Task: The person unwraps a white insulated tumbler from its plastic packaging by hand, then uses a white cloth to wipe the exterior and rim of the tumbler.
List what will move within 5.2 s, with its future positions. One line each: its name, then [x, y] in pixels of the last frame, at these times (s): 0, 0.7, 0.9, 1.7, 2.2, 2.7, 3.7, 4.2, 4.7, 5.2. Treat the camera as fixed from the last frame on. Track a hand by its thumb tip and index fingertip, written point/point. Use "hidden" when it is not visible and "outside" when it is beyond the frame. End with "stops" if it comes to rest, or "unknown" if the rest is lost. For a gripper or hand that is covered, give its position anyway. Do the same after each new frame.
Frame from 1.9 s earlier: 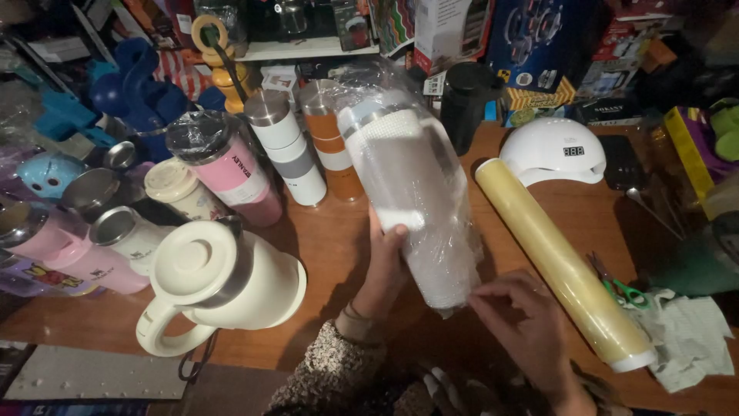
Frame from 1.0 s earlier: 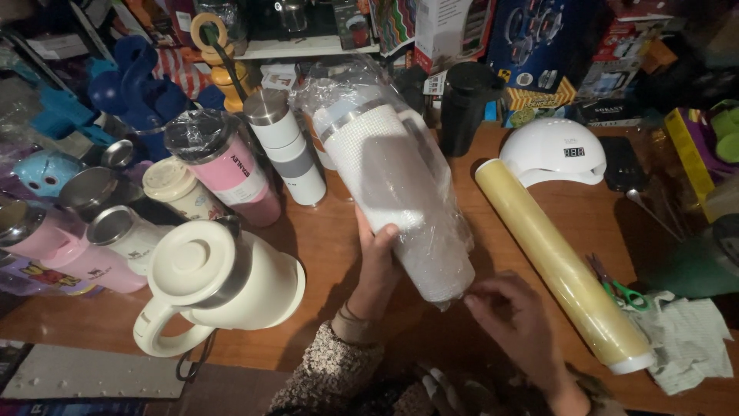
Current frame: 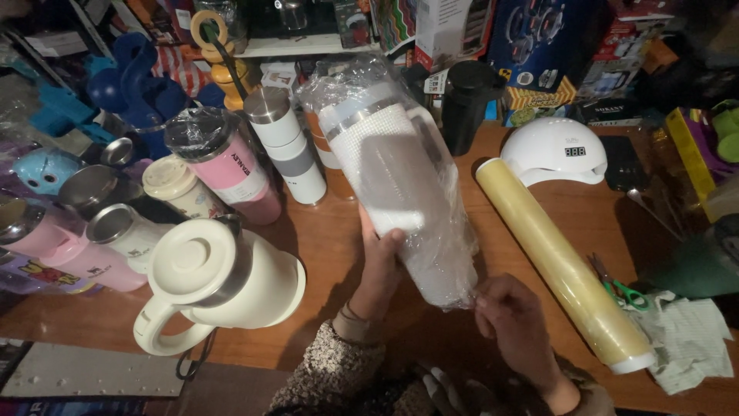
white handled tumbler in clear plastic wrap: [403, 196] [398, 195] [398, 196] [413, 205] [428, 212] [428, 210] [403, 199] [410, 199] [410, 199] [426, 197]
left hand: [405, 234]/[378, 183] [400, 236]/[375, 180] [398, 236]/[372, 180] [389, 232]/[404, 181] [419, 249]/[406, 193] [414, 241]/[405, 194] [382, 222]/[395, 176] [408, 227]/[385, 182] [413, 228]/[379, 178] [444, 246]/[392, 179]
right hand: [483, 302]/[490, 312] [480, 294]/[476, 301] [483, 295]/[480, 300] [514, 299]/[513, 288] [465, 284]/[482, 230] [471, 309]/[473, 303] [474, 344]/[480, 345] [447, 320]/[446, 316] [431, 360]/[434, 343] [443, 250]/[480, 218]

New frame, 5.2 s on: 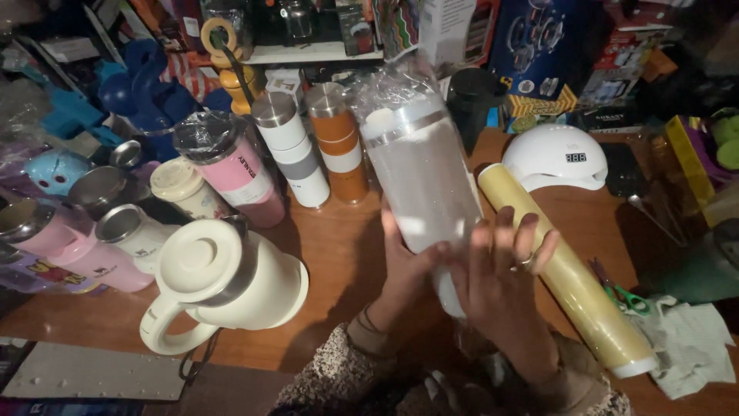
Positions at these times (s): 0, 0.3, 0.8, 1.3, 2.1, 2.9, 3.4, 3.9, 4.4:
white handled tumbler in clear plastic wrap: [427, 202] [423, 206] [454, 229] [457, 226] [431, 214] [427, 211] [428, 211] [426, 209] [423, 206]
left hand: [446, 250]/[393, 184] [419, 239]/[403, 200] [399, 227]/[447, 224] [406, 225]/[450, 214] [382, 221]/[416, 195] [392, 214]/[419, 204] [393, 216]/[415, 190] [383, 218]/[422, 209] [390, 213]/[419, 201]
right hand: [445, 254]/[481, 222] [445, 321]/[476, 260] [482, 313]/[558, 272] [494, 302]/[513, 290] [507, 303]/[511, 318] [492, 293]/[530, 252] [500, 293]/[506, 268] [502, 286]/[507, 282] [539, 309]/[537, 316]

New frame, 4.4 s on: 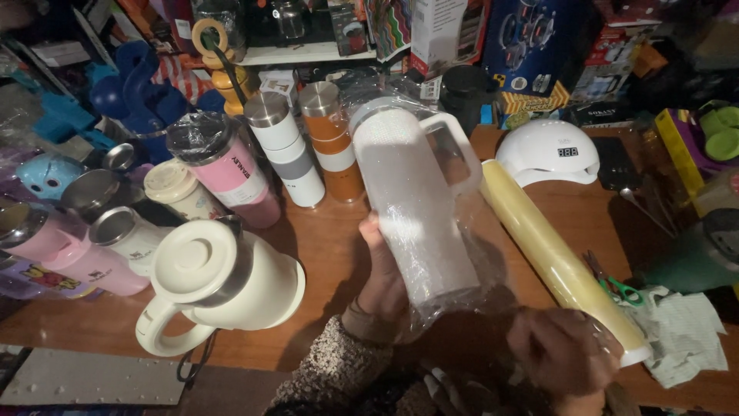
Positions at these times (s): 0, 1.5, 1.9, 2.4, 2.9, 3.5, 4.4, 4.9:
white handled tumbler in clear plastic wrap: [417, 208] [412, 207] [408, 206] [436, 223] [437, 221] [442, 219] [438, 219] [457, 228]
left hand: [384, 215]/[413, 202] [362, 221]/[416, 202] [358, 211]/[415, 199] [384, 218]/[432, 225] [385, 218]/[447, 205] [388, 221]/[456, 212] [402, 224]/[420, 202] [425, 235]/[440, 214]
right hand: [533, 309]/[531, 316] [521, 313]/[493, 280] [520, 367]/[515, 360] [503, 225]/[526, 222] [488, 287]/[462, 268] [426, 329]/[468, 256] [428, 309]/[512, 244] [443, 276]/[461, 263]

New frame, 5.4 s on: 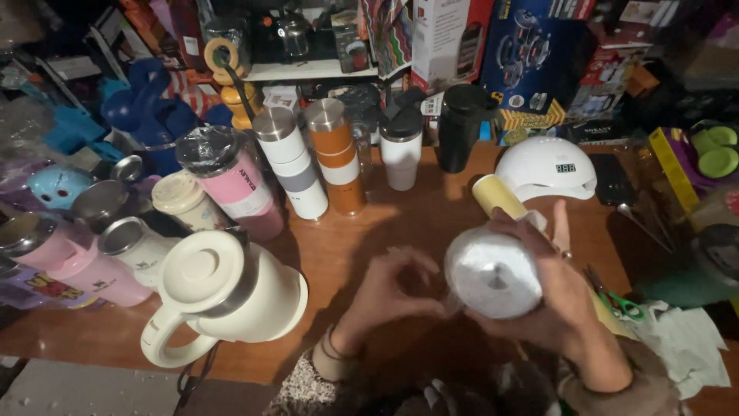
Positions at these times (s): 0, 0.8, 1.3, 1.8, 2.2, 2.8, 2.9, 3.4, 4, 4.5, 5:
white handled tumbler in clear plastic wrap: [492, 272] [488, 290] [484, 297] [482, 301] [492, 295] [485, 296] [486, 297] [484, 298] [490, 291] [483, 302] [482, 288]
left hand: [444, 316]/[440, 275] [477, 313]/[478, 285] [480, 296]/[471, 273] [455, 257]/[465, 251] [498, 356]/[496, 318] [522, 342]/[479, 223] [513, 332]/[479, 219] [462, 260]/[459, 195] [496, 372]/[467, 240] [516, 358]/[486, 240] [404, 277]/[434, 297]
right hand: [483, 323]/[498, 227] [496, 341]/[511, 211] [485, 346]/[497, 228] [483, 355]/[507, 219] [511, 253]/[478, 240] [497, 309]/[519, 225] [511, 269]/[504, 240] [468, 342]/[528, 221] [466, 335]/[511, 224] [474, 340]/[489, 253] [459, 336]/[472, 276]

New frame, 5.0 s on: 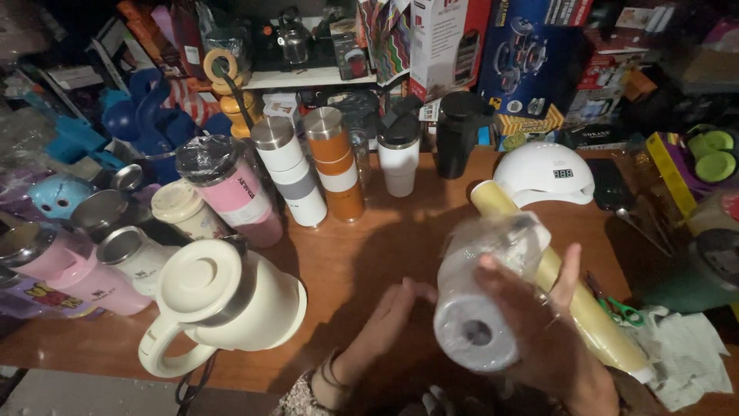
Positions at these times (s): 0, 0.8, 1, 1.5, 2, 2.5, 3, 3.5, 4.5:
white handled tumbler in clear plastic wrap: [483, 295] [461, 218] [462, 236] [470, 271] [472, 269] [481, 260] [484, 265] stops
left hand: [405, 282]/[435, 302] [471, 300]/[450, 224] [465, 312]/[446, 239] [454, 328]/[440, 254] [453, 336]/[440, 244] [493, 317]/[456, 223] [465, 314]/[432, 218] [471, 276]/[492, 224] [457, 243]/[468, 245]
right hand: [459, 341]/[472, 282] [476, 340]/[543, 273] [466, 330]/[492, 282] [459, 334]/[485, 287] [534, 336]/[594, 248] [497, 338]/[542, 292] [521, 337]/[575, 251] [553, 285]/[506, 239] [561, 266]/[542, 248]

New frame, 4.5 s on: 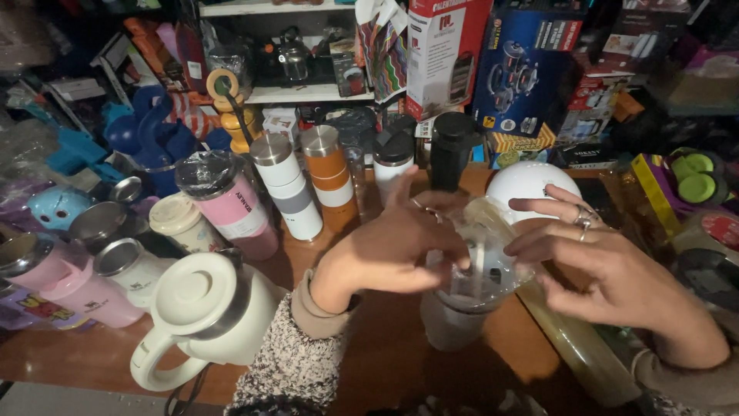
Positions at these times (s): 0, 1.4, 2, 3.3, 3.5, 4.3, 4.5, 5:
white handled tumbler in clear plastic wrap: [465, 296] [464, 316] [471, 314] [479, 319] [481, 322] [480, 334] stops
left hand: [439, 270]/[450, 271] [451, 279]/[456, 271] [460, 308]/[473, 277] [462, 287]/[464, 284] [468, 295]/[464, 293] [458, 295]/[463, 296] [445, 293]/[456, 295] [457, 275]/[461, 278]
right hand: [541, 291]/[522, 274] [524, 303]/[528, 296] [514, 315]/[513, 303] [523, 324]/[523, 321] [535, 317]/[537, 311] [542, 354]/[545, 355] [544, 349]/[545, 351] [532, 308]/[542, 304]

